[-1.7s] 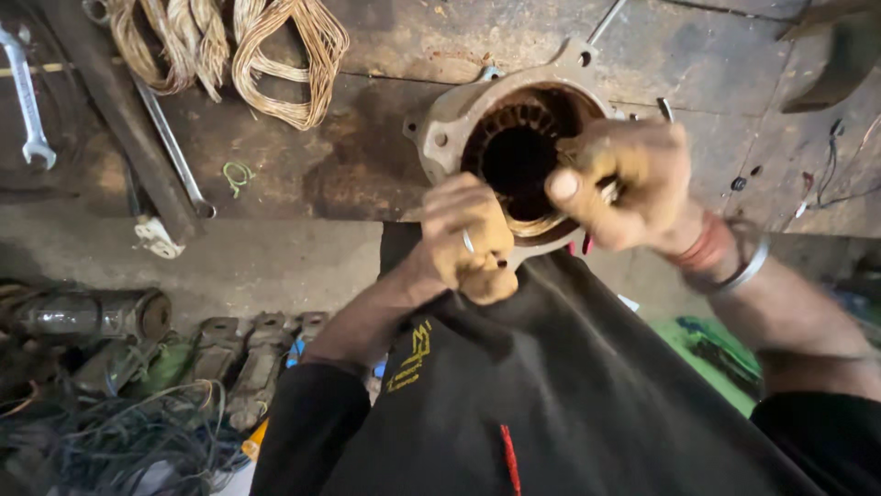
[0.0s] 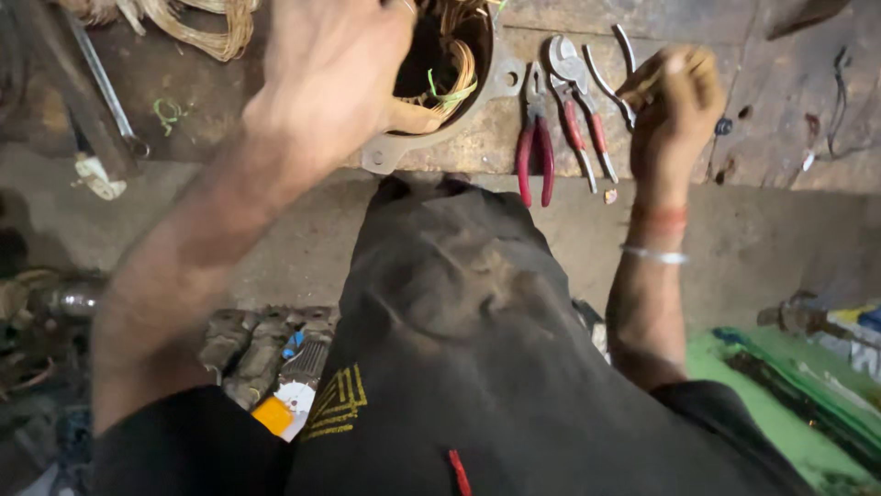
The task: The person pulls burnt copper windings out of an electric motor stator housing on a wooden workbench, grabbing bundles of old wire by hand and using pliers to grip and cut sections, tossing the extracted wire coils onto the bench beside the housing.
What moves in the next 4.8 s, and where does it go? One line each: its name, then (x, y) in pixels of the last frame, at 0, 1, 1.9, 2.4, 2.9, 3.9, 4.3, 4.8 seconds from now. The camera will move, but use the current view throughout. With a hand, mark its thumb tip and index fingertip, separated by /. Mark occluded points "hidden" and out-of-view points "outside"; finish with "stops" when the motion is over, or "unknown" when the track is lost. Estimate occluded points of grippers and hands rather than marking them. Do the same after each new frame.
round metal motor stator housing: (429, 58) (405, 52) stops
large cable cutter with worn red handles: (575, 99) (575, 99) (575, 99) (575, 99) (575, 99) (585, 117) (598, 53) (561, 58)
bundle of burnt copper windings: (434, 96) (448, 14) (443, 73) (412, 54) hidden (428, 63) (442, 37) (463, 18)
short green tie string: (447, 94) hidden (443, 34) (436, 36) outside stops
left hand: (434, 126)/(399, 56) (396, 109)/(387, 98) (408, 90)/(377, 36) unknown
right hand: (677, 45)/(662, 59) (455, 98)/(444, 68) (448, 63)/(446, 26) (475, 42)/(471, 36) (642, 132)/(659, 111) (607, 175)/(614, 160) outside/(708, 14) (744, 32)/(665, 90)

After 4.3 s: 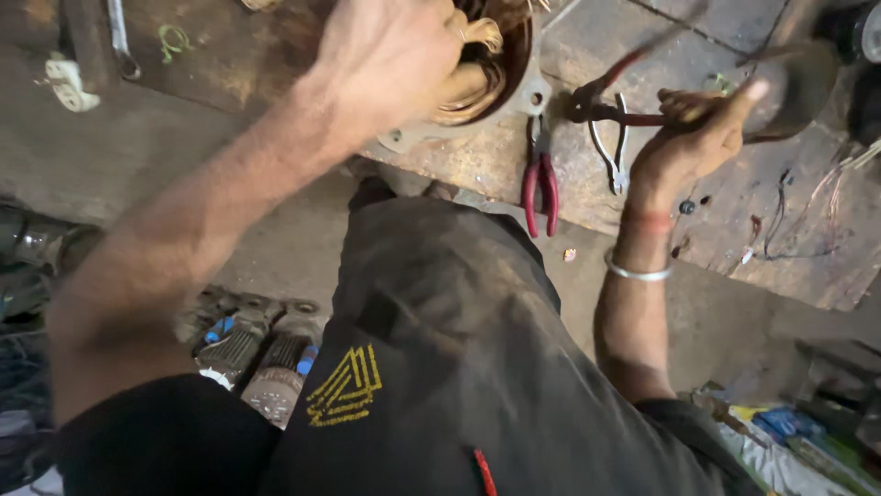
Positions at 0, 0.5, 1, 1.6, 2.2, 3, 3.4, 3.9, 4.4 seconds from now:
large cable cutter with worn red handles: (622, 99) (593, 91) (596, 95) (600, 91) (605, 86) (617, 79) (652, 94) (469, 40) hidden
bundle of burnt copper windings: (475, 55) (500, 43) (489, 50) (489, 56) (490, 48) (475, 38) (474, 38) (469, 37) (491, 36)
left hand: (479, 76)/(438, 44) (474, 59)/(487, 36) (476, 85)/(488, 13) (443, 57)/(462, 45) (436, 110)/(440, 88) (446, 59)/(428, 41) (450, 65)/(431, 45) (444, 48)/(424, 38) (434, 68)/(423, 60)
right hand: (778, 74)/(703, 104) (731, 125)/(655, 158) (753, 113)/(672, 149) (731, 102)/(662, 144) (713, 94)/(655, 140) (710, 95)/(653, 140) (850, 224)/(748, 191) (783, 188)/(649, 173) (649, 170)/(574, 156)

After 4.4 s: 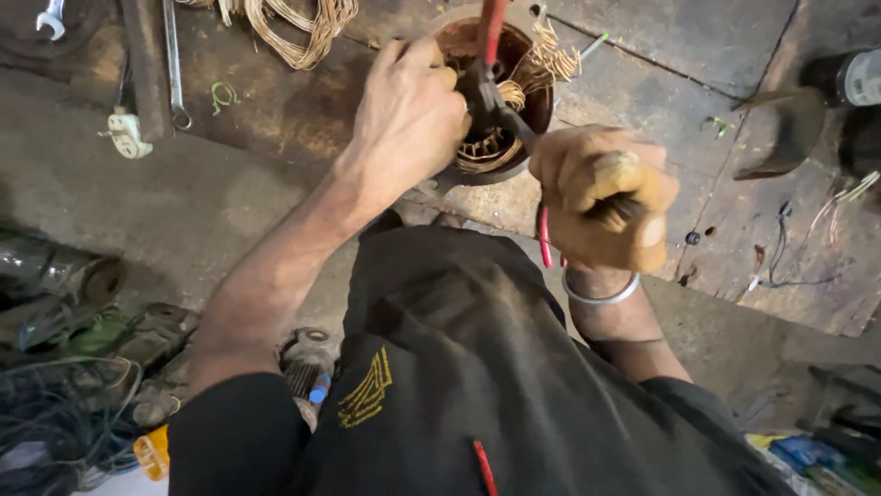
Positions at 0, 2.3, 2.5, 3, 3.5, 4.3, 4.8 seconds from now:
round metal motor stator housing: (479, 96) (466, 95) (483, 115) (475, 96) (476, 95) (481, 98) (486, 108)
large cable cutter with worn red handles: (498, 94) (584, 69) (563, 159) (495, 171) (477, 178) (482, 185) (529, 194)
bundle of burnt copper windings: (509, 94) hidden (534, 49) (490, 98) (502, 104) stops
left hand: (458, 120)/(448, 114) (579, 44)/outside (520, 150)/(553, 65) (451, 119)/(466, 10) (455, 130)/(470, 60) (477, 129)/(461, 74) (464, 141)/(456, 104)
right hand: (662, 224)/(593, 205) (741, 25)/(667, 22) (700, 198)/(615, 194) (546, 263)/(498, 250) (469, 300)/(486, 293) (443, 306)/(472, 241) (576, 317)/(523, 244)

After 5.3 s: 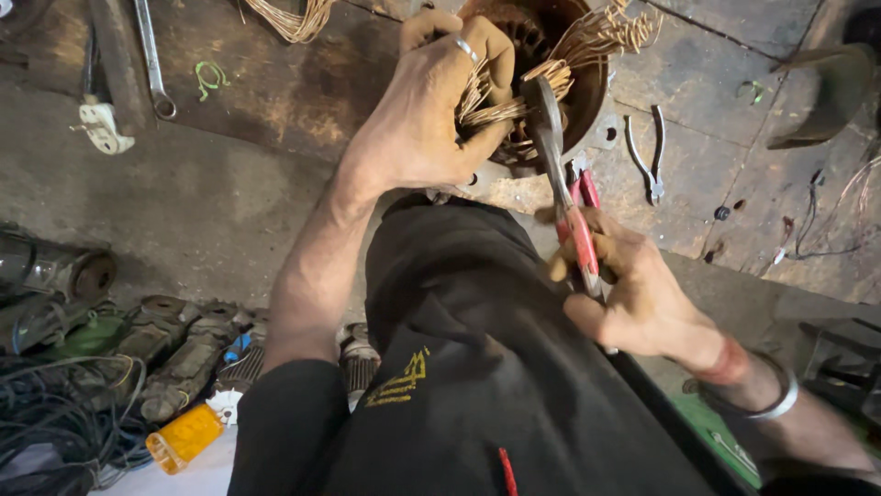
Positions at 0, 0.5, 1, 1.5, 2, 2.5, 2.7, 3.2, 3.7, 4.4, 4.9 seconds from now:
round metal motor stator housing: (523, 80) (522, 77) (518, 70) (519, 69) (525, 72) (524, 62) (525, 60) (514, 72) (507, 85) (480, 82) (460, 88)
large cable cutter with worn red handles: (562, 186) (571, 164) (568, 164) (561, 171) (704, 146) (633, 144) (663, 152) stops
bundle of burnt copper windings: (544, 83) (544, 81) (546, 79) (546, 81) (548, 83) (552, 70) (546, 64) (560, 83) (555, 88) (539, 60) (516, 66)
left hand: (497, 123)/(491, 86) (512, 117)/(508, 65) (507, 126)/(497, 75) (498, 142)/(493, 92) (514, 140)/(518, 65) (512, 136)/(506, 89) (526, 160)/(521, 89) (517, 165)/(467, 143) (547, 161)/(550, 70) (506, 195)/(460, 168) (481, 198)/(432, 168)
right hand: (578, 301)/(562, 276) (596, 242)/(593, 212) (598, 274)/(575, 252) (560, 245)/(564, 228) (614, 274)/(623, 261) (598, 192)/(606, 183) (615, 150)/(642, 133) (542, 76)/outside (551, 57)/outside (524, 74)/outside (520, 73)/outside

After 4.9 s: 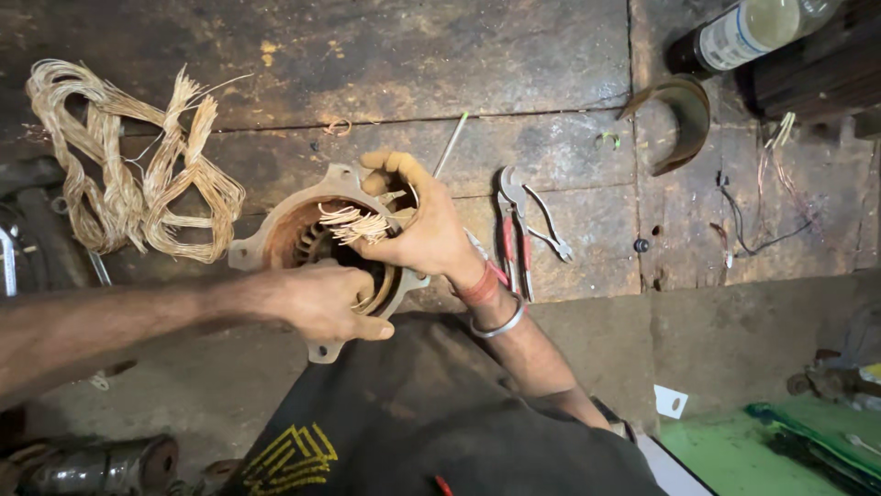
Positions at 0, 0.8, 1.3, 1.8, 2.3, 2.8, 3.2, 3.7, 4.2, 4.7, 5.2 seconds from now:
round metal motor stator housing: (330, 259) (336, 254) (339, 253) (344, 250) (339, 254) (344, 252) (343, 248) (341, 254) (347, 247) (342, 255) (340, 250)
bundle of burnt copper windings: (358, 234) (383, 232) (377, 238) (380, 234) (379, 255) (369, 246) (366, 246) (370, 236) stops
left hand: (383, 334)/(342, 319) (392, 333)/(372, 315) (386, 316)/(355, 294) (384, 296)/(334, 222) (375, 287)/(326, 245) (358, 286)/(333, 259) (340, 276)/(320, 245) (359, 292)/(338, 212) (352, 287)/(332, 223) (353, 292)/(330, 211) (357, 291)/(317, 165)
right hand: (355, 243)/(366, 161) (372, 241)/(371, 162) (394, 281)/(365, 165) (399, 242)/(309, 189) (377, 280)/(293, 203) (389, 274)/(302, 200) (374, 260)/(302, 198) unknown

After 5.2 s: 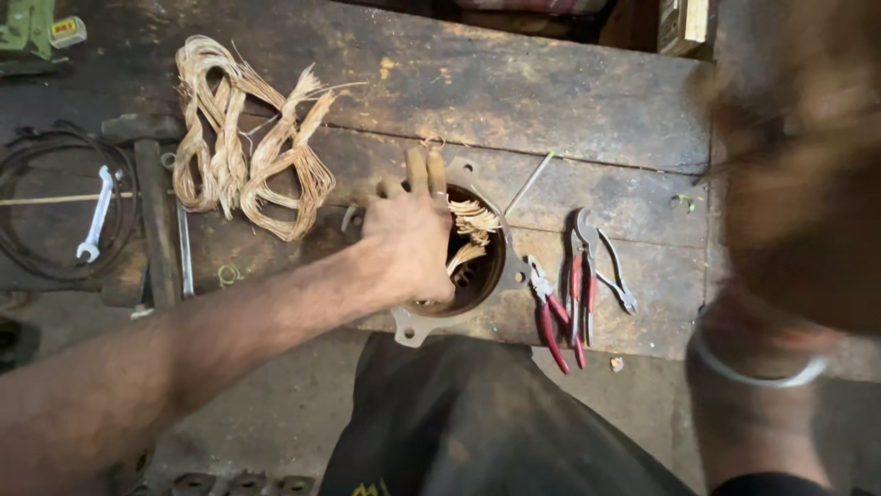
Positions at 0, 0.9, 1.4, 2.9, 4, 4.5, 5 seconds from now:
large cable cutter with worn red handles: (584, 265) (581, 262) (618, 262) (468, 254) (485, 255) (502, 261) (479, 265)
bundle of burnt copper windings: (469, 241) (456, 254) (451, 253) (440, 272) (411, 266) stops
left hand: (436, 295)/(425, 167) (456, 310)/(434, 242) (433, 272)/(409, 257) (411, 267)/(406, 252) (564, 257)/(440, 179) (540, 250)/(463, 189) (532, 271)/(428, 184)
right hand: (789, 207)/(784, 115) (563, 328)/(582, 316) (644, 290)/(657, 285) (724, 360)/(594, 329) (506, 403)/(456, 178) (507, 383)/(466, 241) (527, 455)/(461, 177)

